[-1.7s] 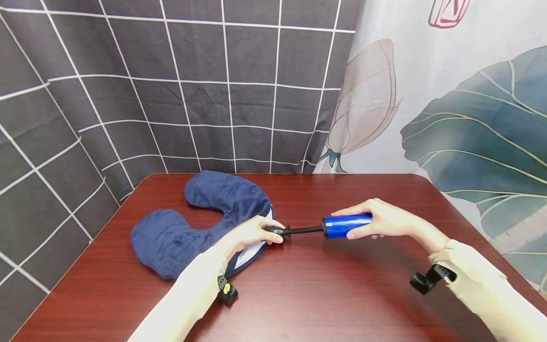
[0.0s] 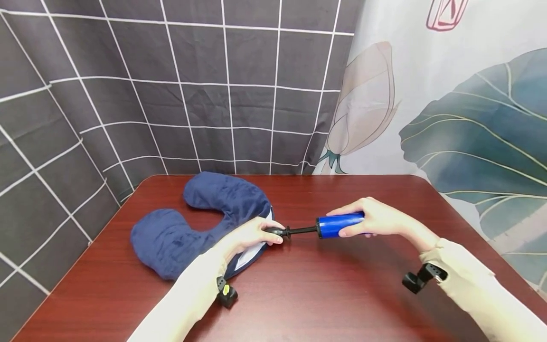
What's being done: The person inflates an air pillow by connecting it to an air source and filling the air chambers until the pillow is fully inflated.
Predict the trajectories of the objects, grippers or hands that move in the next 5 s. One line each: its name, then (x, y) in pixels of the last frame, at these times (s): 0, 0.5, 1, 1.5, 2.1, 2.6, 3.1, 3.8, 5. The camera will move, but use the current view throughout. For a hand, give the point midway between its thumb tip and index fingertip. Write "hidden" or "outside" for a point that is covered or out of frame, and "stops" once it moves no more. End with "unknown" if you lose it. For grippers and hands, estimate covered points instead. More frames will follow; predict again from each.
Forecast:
blue hand air pump: (328, 227) (303, 233) (320, 234) (341, 231) (303, 235) (321, 235) (341, 231) (304, 235) (328, 232)
right hand: (338, 227) (306, 233) (329, 236) (355, 231) (308, 235) (332, 236) (356, 232) (309, 236) (339, 232)

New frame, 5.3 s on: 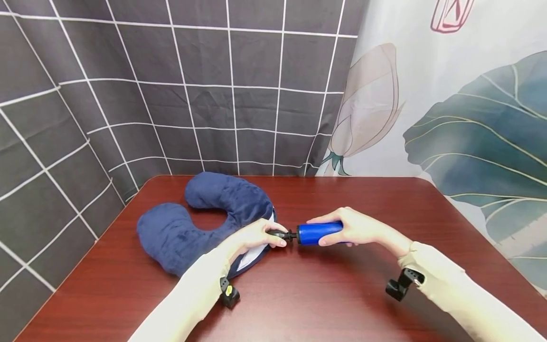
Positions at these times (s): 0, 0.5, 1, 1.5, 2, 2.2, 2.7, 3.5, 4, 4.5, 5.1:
blue hand air pump: (311, 234) (316, 235) (346, 234) (320, 232) (307, 234) (316, 233) (347, 233) (307, 230) (325, 227) (349, 225) (314, 226)
left hand: (291, 242) (291, 243) (291, 243) (290, 242) (291, 242) (290, 241) (291, 239) (292, 237) (294, 233) stops
right hand: (318, 235) (326, 236) (363, 234) (330, 232) (315, 235) (327, 234) (367, 233) (316, 230) (339, 228) (370, 226) (324, 227)

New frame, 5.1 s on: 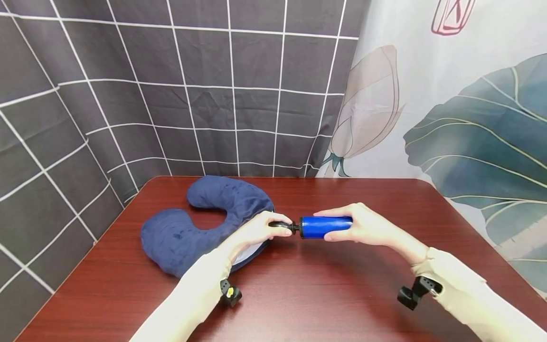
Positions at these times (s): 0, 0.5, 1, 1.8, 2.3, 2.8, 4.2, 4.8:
blue hand air pump: (315, 227) (322, 225) (350, 225) (310, 223) (334, 222) (351, 221) (347, 223) (327, 218)
right hand: (325, 228) (336, 226) (373, 225) (321, 222) (351, 222) (372, 222) (369, 224) (342, 218)

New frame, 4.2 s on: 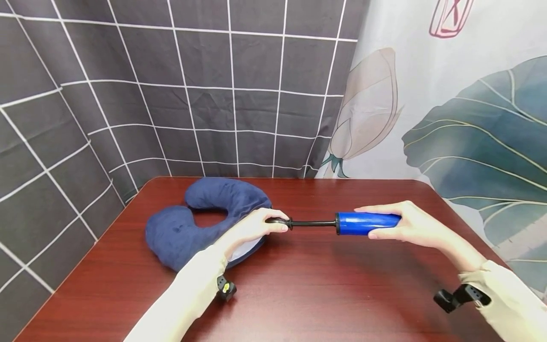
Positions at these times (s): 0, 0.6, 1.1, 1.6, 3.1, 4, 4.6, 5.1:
blue hand air pump: (345, 223) (326, 218) (313, 220) (326, 222) (316, 230) (345, 227) (308, 222) (332, 226)
left hand: (293, 227) (293, 222) (299, 223) (304, 225) (301, 230) (293, 222) stops
right hand: (367, 224) (341, 218) (326, 221) (343, 223) (317, 233) (353, 232) (310, 224) (339, 229)

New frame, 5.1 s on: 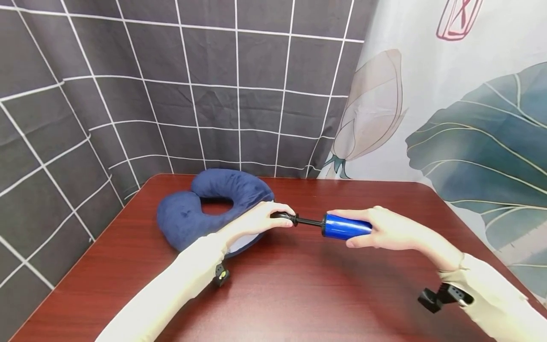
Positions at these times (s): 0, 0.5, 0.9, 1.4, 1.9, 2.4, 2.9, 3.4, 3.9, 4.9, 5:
blue hand air pump: (335, 227) (349, 228) (319, 223) (318, 220) (353, 226) (330, 226) (312, 222) (335, 225) (350, 230) (312, 221) (316, 223)
right hand: (342, 230) (359, 231) (323, 225) (323, 223) (364, 230) (337, 229) (315, 225) (344, 230) (362, 233) (316, 224) (321, 224)

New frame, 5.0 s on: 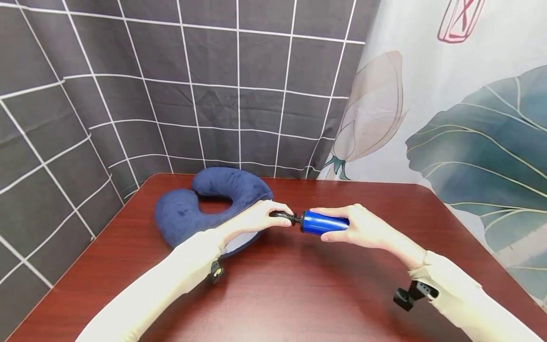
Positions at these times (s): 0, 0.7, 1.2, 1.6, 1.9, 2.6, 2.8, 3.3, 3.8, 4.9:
blue hand air pump: (315, 223) (351, 229) (327, 224) (309, 220) (317, 224) (351, 227) (347, 223) (312, 217) (309, 213) (309, 215)
left hand: (297, 221) (295, 221) (295, 220) (295, 220) (296, 221) (295, 218) (295, 217) (299, 218) (295, 215) (274, 211)
right hand: (321, 225) (364, 232) (333, 226) (313, 222) (324, 225) (369, 229) (362, 224) (319, 219) (312, 213) (316, 218)

